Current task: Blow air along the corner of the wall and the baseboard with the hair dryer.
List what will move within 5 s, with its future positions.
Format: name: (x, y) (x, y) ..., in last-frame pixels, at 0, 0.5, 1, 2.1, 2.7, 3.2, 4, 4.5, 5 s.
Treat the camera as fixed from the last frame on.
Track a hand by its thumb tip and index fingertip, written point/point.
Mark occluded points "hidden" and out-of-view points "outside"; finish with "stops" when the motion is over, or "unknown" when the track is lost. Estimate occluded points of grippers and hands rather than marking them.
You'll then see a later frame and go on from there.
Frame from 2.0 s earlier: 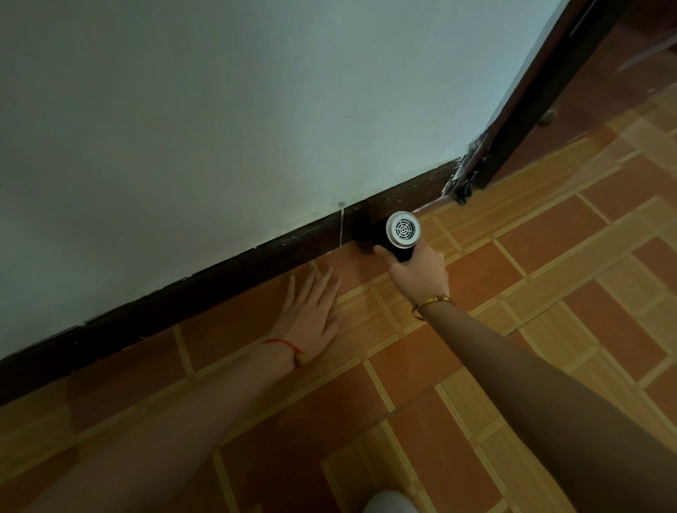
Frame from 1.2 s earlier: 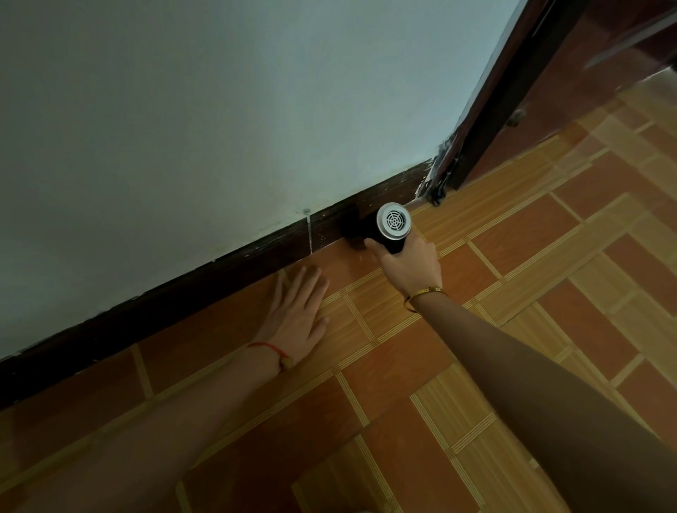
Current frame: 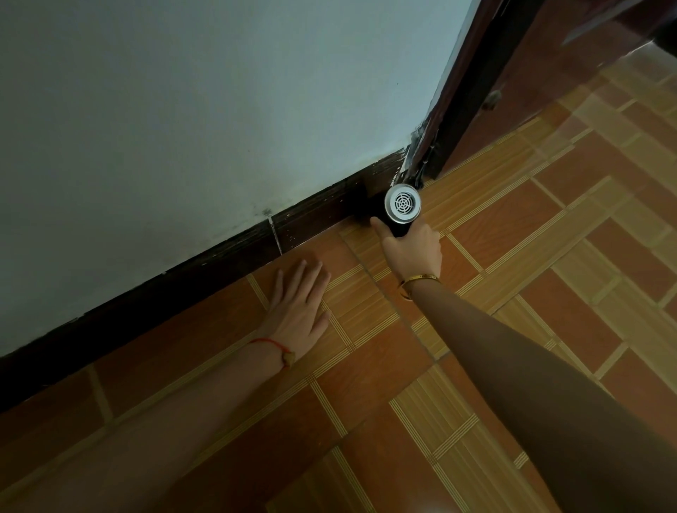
black hair dryer with silver grille: (394, 207) (418, 190) (415, 195) (336, 230) (291, 252) (250, 278) (192, 304) (109, 359) (46, 388)
left hand: (331, 308)/(327, 268) (336, 301)/(331, 262) (323, 304)/(318, 266) (280, 325)/(273, 281) (233, 355)/(220, 308) (198, 384)/(190, 328) (137, 424)/(135, 363) (85, 481)/(81, 423) outside
right hand: (373, 215)/(401, 220) (394, 193)/(418, 204) (387, 195)/(406, 216) (318, 250)/(348, 247) (273, 276)/(304, 253) (231, 304)/(263, 273) (173, 340)/(211, 300) (89, 400)/(125, 339) (31, 428)/(63, 357)

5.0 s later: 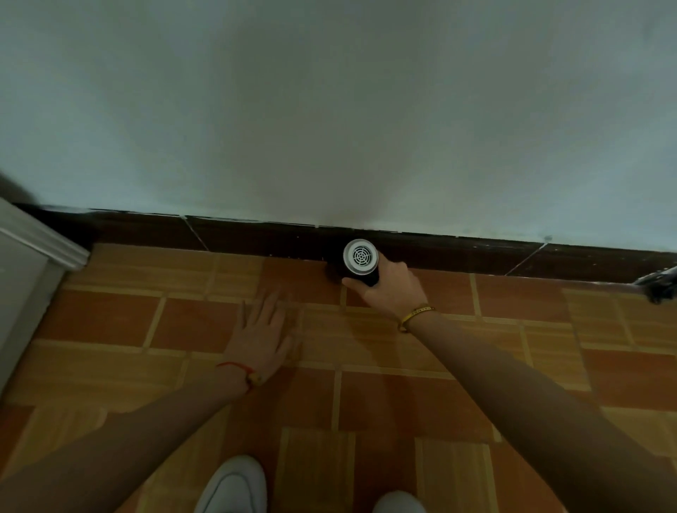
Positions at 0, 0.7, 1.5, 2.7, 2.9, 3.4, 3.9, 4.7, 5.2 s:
black hair dryer with silver grille: (353, 260) (301, 260) (242, 252) (158, 240) (145, 241) (119, 239) (89, 237) (84, 238) (64, 264)
left hand: (294, 329)/(287, 291) (255, 334)/(247, 297) (198, 344)/(188, 307) (134, 351)/(108, 321) (127, 351)/(101, 321) (112, 351)/(87, 323) (103, 353)/(81, 327) (114, 350)/(92, 324) (109, 353)/(87, 327)
right hand: (342, 276)/(364, 249) (289, 277)/(310, 245) (229, 269)/(252, 239) (144, 264)/(174, 235) (130, 263)/(161, 237) (103, 261)/(135, 235) (74, 258)/(108, 231) (67, 261)/(102, 235) (52, 290)/(78, 257)

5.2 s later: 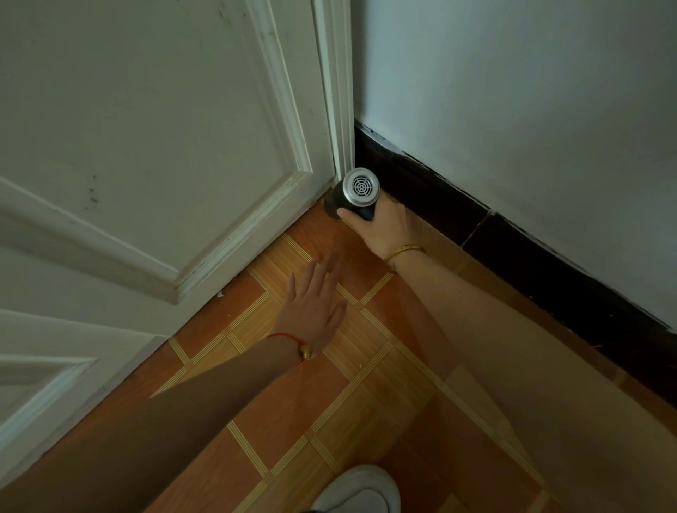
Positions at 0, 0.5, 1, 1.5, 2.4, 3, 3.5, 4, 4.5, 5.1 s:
black hair dryer with silver grille: (354, 193) (336, 199) (329, 213) (391, 195) (422, 204) (445, 219) (471, 239) (499, 256) (526, 282) (578, 314)
left hand: (344, 296)/(338, 259) (317, 305)/(308, 266) (327, 309)/(316, 270) (341, 307)/(333, 267) (364, 308)/(358, 266) (378, 315)/(372, 273) (394, 324)/(386, 280) (404, 332)/(398, 286) (435, 353)/(423, 294) (495, 373)/(479, 315)
right hand: (338, 214)/(362, 190) (314, 217)/(339, 201) (312, 233)/(339, 213) (373, 211)/(405, 198) (404, 220)/(435, 207) (424, 238)/(455, 223) (450, 256)/(486, 238) (477, 274)/(507, 257) (505, 298)/(539, 278) (556, 327)/(588, 305)

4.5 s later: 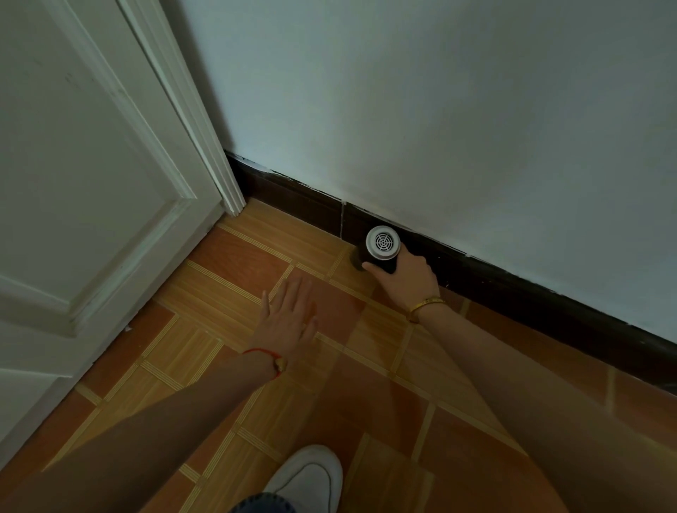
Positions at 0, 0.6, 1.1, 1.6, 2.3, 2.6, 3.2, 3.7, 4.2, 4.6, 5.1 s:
black hair dryer with silver grille: (378, 248) (417, 261) (439, 271) (454, 277) (500, 300) (514, 308) (557, 334) (590, 355) (615, 365) (629, 375) (656, 394)
left hand: (318, 315)/(309, 277) (369, 319)/(355, 283) (388, 327)/(384, 289) (382, 337)/(376, 299) (415, 349)/(410, 308) (425, 356)/(421, 313) (445, 371)/(440, 329) (461, 393)/(448, 340) (469, 398)/(449, 338) (480, 406)/(471, 353) (518, 417)/(511, 357)
right hand: (363, 262)/(389, 243) (401, 273)/(425, 255) (423, 282)/(446, 264) (436, 288)/(456, 275) (479, 309)/(502, 298) (493, 318)/(515, 309) (533, 338)/(557, 338) (566, 356)/(598, 361) (590, 363)/(619, 373) (604, 371)/(640, 379) (630, 386)/(659, 398)

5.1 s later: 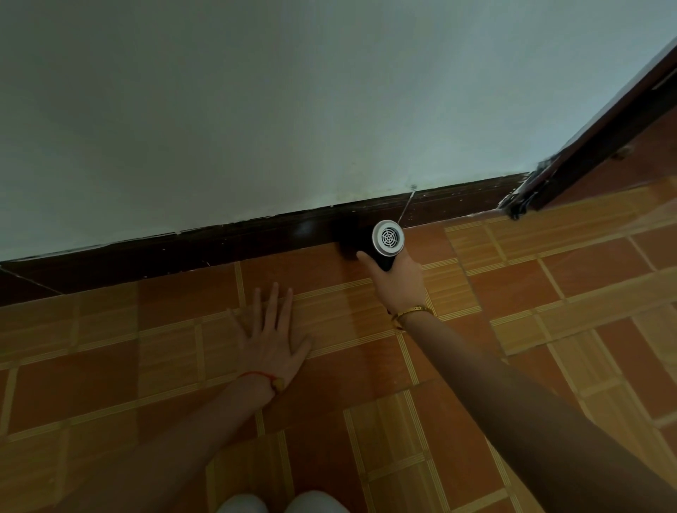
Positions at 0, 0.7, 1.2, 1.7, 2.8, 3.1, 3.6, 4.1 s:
black hair dryer with silver grille: (379, 242) (405, 235) (430, 235) (444, 233) (496, 243) (493, 253) (507, 250) (534, 233)
left hand: (313, 331)/(287, 287) (349, 317)/(325, 275) (364, 311)/(343, 267) (384, 310)/(366, 267) (420, 304)/(407, 264) (427, 307)/(414, 265) (412, 309)/(399, 266) (420, 304)/(410, 266)
right hand: (359, 250)/(386, 242) (385, 244)/(405, 248) (412, 242)/(435, 240) (425, 238)/(440, 250) (480, 246)/(502, 253) (476, 257)/(497, 260) (490, 255)/(510, 260) (518, 236)/(542, 245)

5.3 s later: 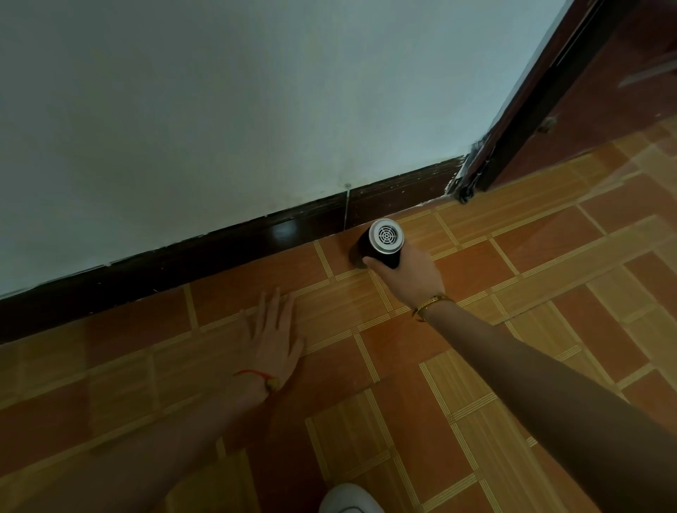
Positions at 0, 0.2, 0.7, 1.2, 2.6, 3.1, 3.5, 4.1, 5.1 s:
black hair dryer with silver grille: (379, 242) (362, 247) (296, 273) (269, 265) (138, 343) (108, 323) (35, 374) outside outside
left hand: (304, 327)/(287, 288) (294, 334)/(277, 296) (251, 351)/(230, 311) (202, 375)/(177, 338) (101, 451)/(62, 424) (69, 495)/(34, 460) (59, 504)/(6, 486) outside outside
right hand: (364, 256)/(384, 238) (349, 262)/(371, 247) (283, 295)/(301, 268) (254, 286)/(281, 258) (122, 374)/(149, 328) (91, 351)/(122, 307) (17, 411)/(50, 357) outside outside

